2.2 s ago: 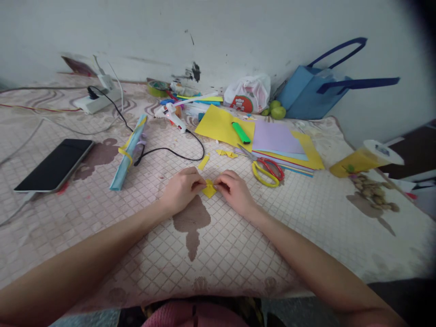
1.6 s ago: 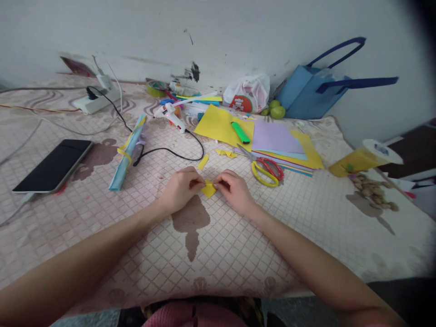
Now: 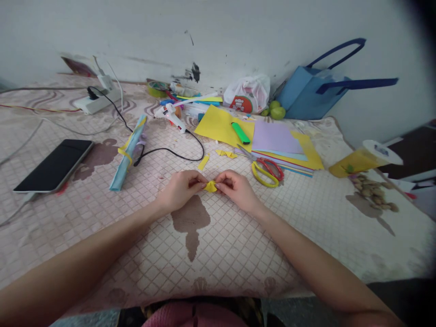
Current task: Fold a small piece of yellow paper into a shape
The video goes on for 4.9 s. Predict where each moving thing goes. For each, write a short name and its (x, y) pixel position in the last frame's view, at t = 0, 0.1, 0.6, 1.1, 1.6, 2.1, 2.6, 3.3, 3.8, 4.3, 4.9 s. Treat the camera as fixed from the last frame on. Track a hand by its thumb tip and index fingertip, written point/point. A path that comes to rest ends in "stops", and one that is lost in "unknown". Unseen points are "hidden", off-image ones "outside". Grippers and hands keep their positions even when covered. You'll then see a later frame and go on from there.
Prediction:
left hand: (206, 184)/(208, 185) (205, 183)/(208, 184) (202, 183)/(204, 185) (206, 180)/(205, 181) (209, 182)/(207, 182) (209, 183)/(207, 180) (208, 182)/(204, 176) (208, 183)/(205, 177) (209, 183)/(205, 178) (210, 183)/(207, 181) (213, 188)/(210, 182)

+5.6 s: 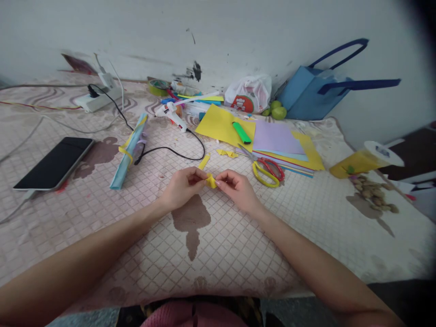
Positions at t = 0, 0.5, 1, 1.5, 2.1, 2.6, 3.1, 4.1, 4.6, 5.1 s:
small yellow origami paper: (212, 181) (210, 178) (212, 174) (212, 177) (212, 177) (215, 174) (215, 172) (214, 173) stops
right hand: (216, 183)/(216, 184) (215, 185)/(216, 183) (217, 186)/(220, 181) (217, 187)/(219, 181) (216, 187)/(218, 180) (218, 186)/(219, 172) (218, 185)/(222, 180) (222, 179)/(221, 177) (222, 179)/(221, 179) (218, 181)/(219, 180)

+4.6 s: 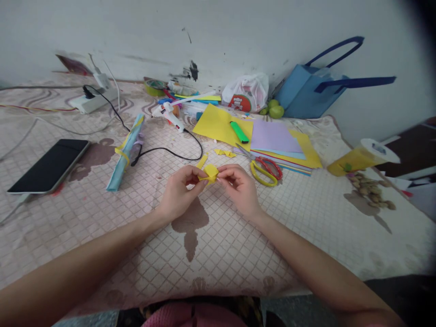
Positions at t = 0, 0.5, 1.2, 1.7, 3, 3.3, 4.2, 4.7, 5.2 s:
small yellow origami paper: (211, 174) (210, 176) (210, 176) (210, 175) (209, 180) (210, 182) (211, 184) (212, 186) (212, 188)
left hand: (207, 182)/(205, 178) (208, 182)/(205, 180) (206, 182)/(206, 180) (207, 181)/(208, 180) (209, 183)/(207, 181) (210, 184)/(208, 183) (210, 183)/(208, 184) (212, 184)/(208, 188) (213, 187)/(208, 193)

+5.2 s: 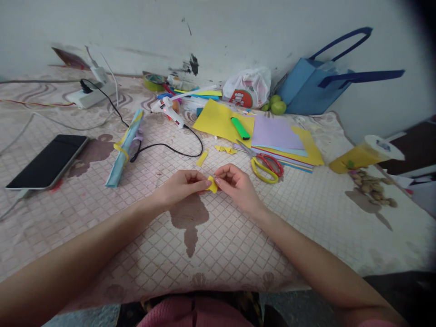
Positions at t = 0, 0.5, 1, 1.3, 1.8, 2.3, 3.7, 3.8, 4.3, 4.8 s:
small yellow origami paper: (213, 184) (214, 184) (211, 186) (212, 184) (210, 188) (206, 186) (210, 180) (209, 179) (210, 179) (205, 179)
left hand: (213, 183)/(208, 189) (212, 188)/(210, 188) (212, 178)/(209, 188) (211, 183)/(207, 181) (212, 181)/(210, 187) (208, 180)/(208, 187) (210, 184)/(208, 185) (208, 183)/(207, 184) (210, 179)/(208, 184) (206, 177)/(204, 180)
right hand: (215, 180)/(216, 176) (216, 179)/(218, 176) (214, 181)/(216, 177) (217, 175)/(216, 176) (213, 183)/(213, 177) (218, 173)/(212, 177) (212, 185)/(214, 180) (214, 183)/(215, 183) (214, 178)/(215, 178) (213, 184)/(204, 176)

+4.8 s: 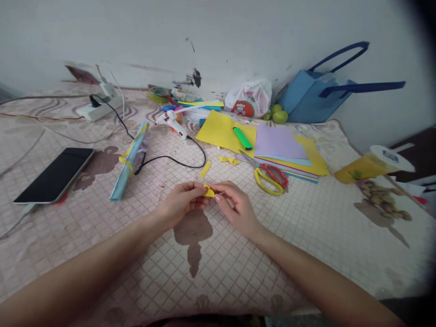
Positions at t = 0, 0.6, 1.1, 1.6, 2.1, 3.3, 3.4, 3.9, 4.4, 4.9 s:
left hand: (209, 189)/(207, 192) (206, 187)/(211, 189) (207, 189)/(211, 192) (213, 189)/(208, 196) (213, 193)/(211, 192) (216, 202)/(212, 186) (217, 201)/(212, 183) (215, 197)/(213, 192) (215, 189)/(212, 196) (214, 195)/(211, 192)
right hand: (217, 197)/(207, 189) (228, 187)/(209, 188) (217, 192)/(211, 189) (216, 196)/(211, 190) (215, 193)/(216, 194) (221, 193)/(220, 189) (220, 193)/(219, 189) (220, 192)/(220, 188) (219, 194)/(217, 193) (221, 192)/(219, 189)

